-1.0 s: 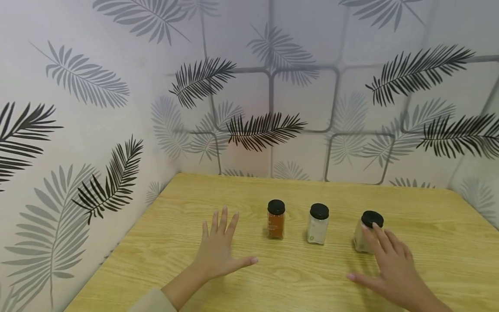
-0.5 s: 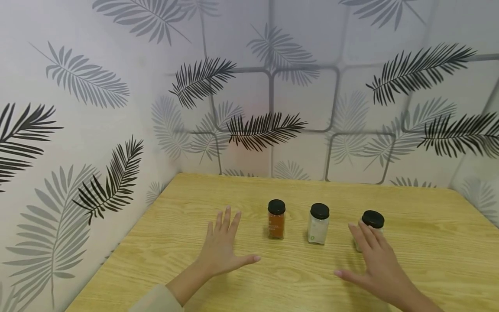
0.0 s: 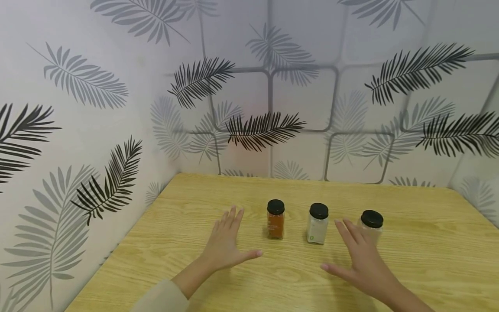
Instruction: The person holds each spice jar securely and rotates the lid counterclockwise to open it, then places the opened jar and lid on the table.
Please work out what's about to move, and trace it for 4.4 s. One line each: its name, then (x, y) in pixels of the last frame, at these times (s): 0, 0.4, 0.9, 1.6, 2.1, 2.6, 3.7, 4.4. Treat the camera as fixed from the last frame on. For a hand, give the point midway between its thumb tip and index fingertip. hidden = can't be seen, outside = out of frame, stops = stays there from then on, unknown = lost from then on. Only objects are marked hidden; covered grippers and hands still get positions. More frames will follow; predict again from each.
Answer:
left hand: (254, 222) (257, 219) (261, 219) (267, 214) (272, 212) (273, 210) (277, 215) (277, 216)
right hand: (323, 234) (316, 230) (303, 221) (286, 212) (276, 203) (274, 201) (270, 201) (270, 201)

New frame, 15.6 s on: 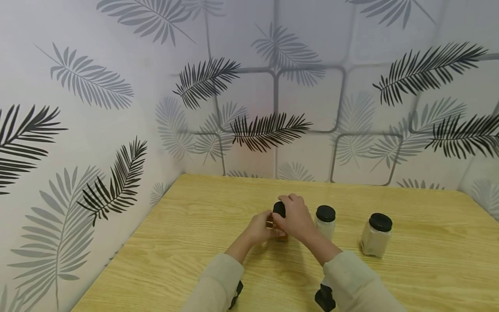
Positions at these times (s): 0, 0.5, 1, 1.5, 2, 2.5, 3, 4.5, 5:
black lid of the orange spice jar: (281, 208) (281, 207) (280, 208) (281, 208) (280, 208) (281, 207) (281, 206) (289, 229) (290, 240)
right hand: (275, 202) (275, 203) (274, 202) (275, 203) (274, 202) (275, 202) (274, 203) (282, 227) (285, 236)

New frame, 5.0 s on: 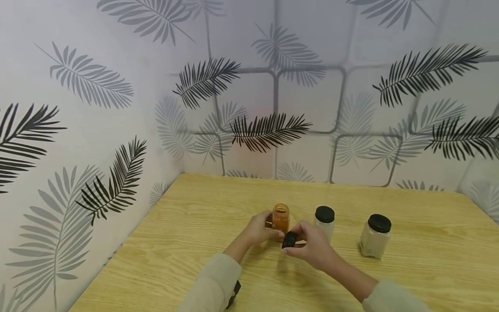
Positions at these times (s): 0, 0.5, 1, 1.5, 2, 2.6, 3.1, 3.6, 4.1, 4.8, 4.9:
black lid of the orange spice jar: (289, 241) (286, 254) (282, 262) (278, 265) (279, 266) (278, 267) (280, 269) stops
right hand: (284, 236) (281, 250) (278, 254) (275, 258) (275, 257) (276, 259) (278, 263) (281, 265) (288, 256) (306, 231) (310, 228)

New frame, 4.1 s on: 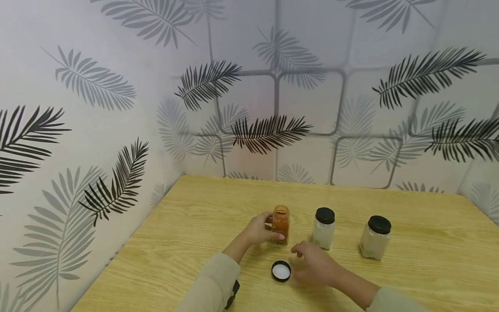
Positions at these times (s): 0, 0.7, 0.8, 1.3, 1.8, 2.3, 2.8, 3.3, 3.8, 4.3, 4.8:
left hand: (279, 219) (272, 211) (271, 209) (275, 199) (290, 199) (305, 205) (316, 216) (318, 220) stops
right hand: (289, 257) (307, 232) (310, 229) (323, 222) (329, 217) (329, 215) (326, 210) (320, 207) stops

